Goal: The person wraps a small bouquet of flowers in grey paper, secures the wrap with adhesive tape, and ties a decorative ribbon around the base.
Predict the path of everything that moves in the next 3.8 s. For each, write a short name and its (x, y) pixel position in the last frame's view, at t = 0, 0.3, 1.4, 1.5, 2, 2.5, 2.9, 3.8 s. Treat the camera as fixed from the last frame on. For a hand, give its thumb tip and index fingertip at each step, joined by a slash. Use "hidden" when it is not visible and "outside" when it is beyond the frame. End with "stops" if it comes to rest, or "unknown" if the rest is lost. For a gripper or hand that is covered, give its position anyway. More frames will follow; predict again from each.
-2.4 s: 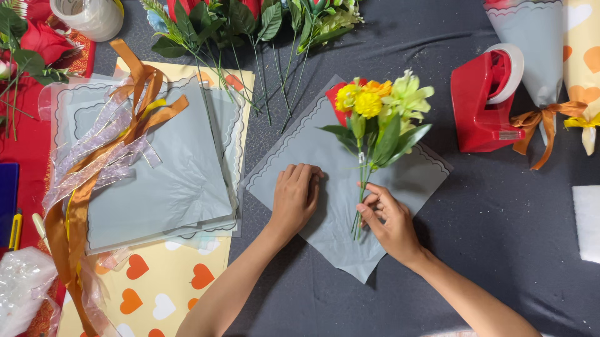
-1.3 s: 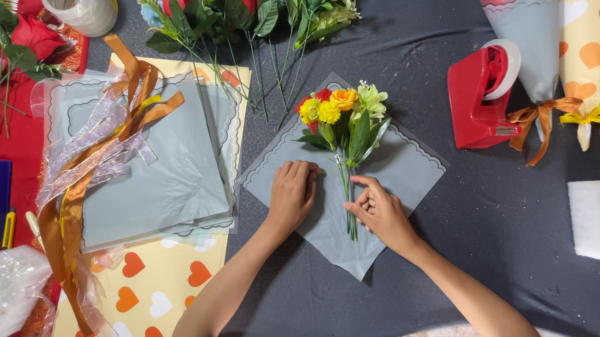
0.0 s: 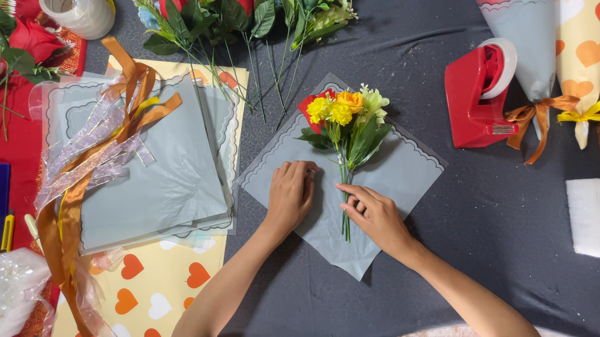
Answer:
left hand: (309, 176)/(316, 173) (315, 179)/(325, 164) (316, 179)/(323, 157) (315, 179)/(322, 157) (315, 179)/(320, 156) (300, 169)/(309, 156) (330, 160)/(341, 160) (518, 143)/(511, 162)
right hand: (346, 205)/(339, 187) (344, 202)/(335, 187) (350, 203)/(347, 179) (350, 203)/(346, 181) (352, 199)/(347, 180) (533, 110)/(532, 99) (504, 107)/(491, 113) (519, 173)/(512, 177)

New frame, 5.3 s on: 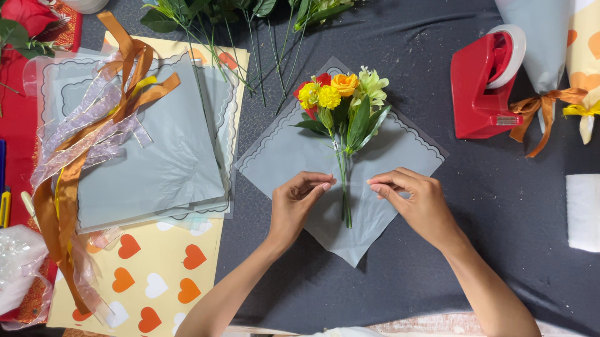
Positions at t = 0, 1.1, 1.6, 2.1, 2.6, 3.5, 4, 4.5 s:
strip of clear tape: (351, 182) (343, 167) hidden hidden hidden hidden hidden hidden
left hand: (330, 185)/(332, 177) (324, 195)/(320, 172) (320, 193)/(319, 170) (312, 192)/(317, 171) (359, 229)/(348, 190) (351, 223)/(338, 189) (350, 221)/(325, 190) (355, 223)/(345, 188)
right hand: (375, 186)/(369, 184) (366, 192)/(365, 169) (369, 190)/(367, 169) (381, 187)/(376, 172) (348, 215)/(350, 186) (346, 215)/(351, 183) (347, 215)/(361, 183) (350, 213)/(349, 186)

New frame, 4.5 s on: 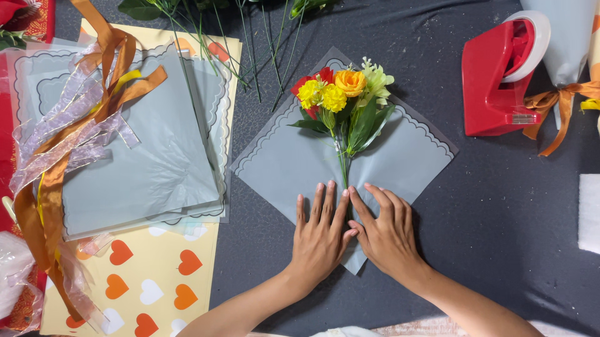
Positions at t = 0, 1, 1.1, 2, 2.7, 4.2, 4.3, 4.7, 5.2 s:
left hand: (358, 228)/(347, 192) (364, 237)/(341, 192) (367, 236)/(340, 192) (341, 218)/(341, 190) (315, 196)/(315, 195) (338, 215)/(350, 208) (338, 215)/(350, 209) (334, 214)/(349, 208) (337, 209)/(348, 188)
right hand: (352, 218)/(351, 190) (348, 219)/(350, 192) (348, 219)/(351, 192) (361, 209)/(356, 193) (384, 193)/(377, 191) (353, 265)/(342, 247) (353, 257)/(345, 247) (352, 229)/(351, 227) (349, 214)/(355, 201)

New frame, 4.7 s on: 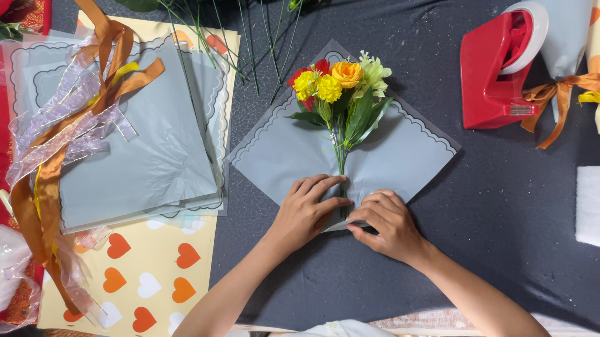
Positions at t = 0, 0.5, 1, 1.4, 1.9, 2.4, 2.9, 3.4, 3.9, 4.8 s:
left hand: (333, 206)/(348, 200) (335, 201)/(346, 180) (351, 230)/(351, 227) (357, 237)/(358, 213) (359, 239)/(359, 216) (366, 246)/(363, 215) (366, 248)/(363, 218) (364, 248)/(366, 213) stops
right hand: (350, 221)/(349, 220) (348, 207)/(353, 194) (349, 203)/(352, 188) (356, 208)/(350, 194) (354, 207)/(344, 191) (361, 204)/(350, 187) (358, 204)/(346, 191) (524, 104)/(541, 84) (526, 84)/(512, 90) (493, 129)/(481, 134)

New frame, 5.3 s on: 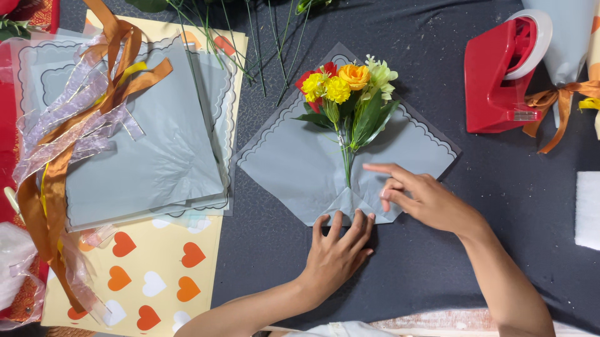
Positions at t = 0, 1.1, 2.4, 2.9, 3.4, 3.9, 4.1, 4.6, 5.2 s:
strip of clear tape: (368, 173) (345, 181) hidden hidden hidden hidden hidden hidden hidden
left hand: (368, 247)/(371, 214) (369, 246)/(370, 215) (353, 228)/(339, 193) (347, 223)/(340, 203) (355, 221)/(341, 186) (338, 215)/(329, 184) (345, 211)/(348, 191) (338, 204)/(338, 193) (346, 210)/(349, 192)
right hand: (383, 190)/(363, 166) (350, 193)/(345, 171) (356, 192)/(365, 162) (369, 199)/(365, 182) (360, 210)/(352, 187) (374, 204)/(363, 184) (362, 208)/(351, 189) (372, 202)/(358, 188) (369, 203)/(358, 190)

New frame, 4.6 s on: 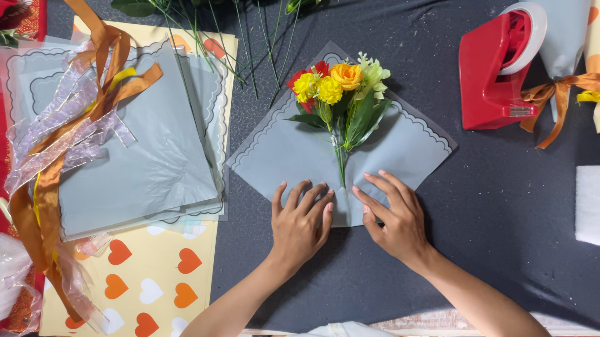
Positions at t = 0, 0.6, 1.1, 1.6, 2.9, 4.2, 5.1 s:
left hand: (331, 207)/(332, 195) (340, 212)/(343, 194) (340, 213)/(344, 193) (340, 211)/(340, 194) (337, 209)/(342, 190) (342, 189)/(345, 162) (339, 185)/(350, 165)
right hand: (367, 204)/(352, 190) (364, 205)/(352, 192) (363, 205)/(349, 192) (369, 206)/(355, 194) (364, 205)/(351, 188) (425, 182)/(413, 168) (391, 215)/(389, 200)

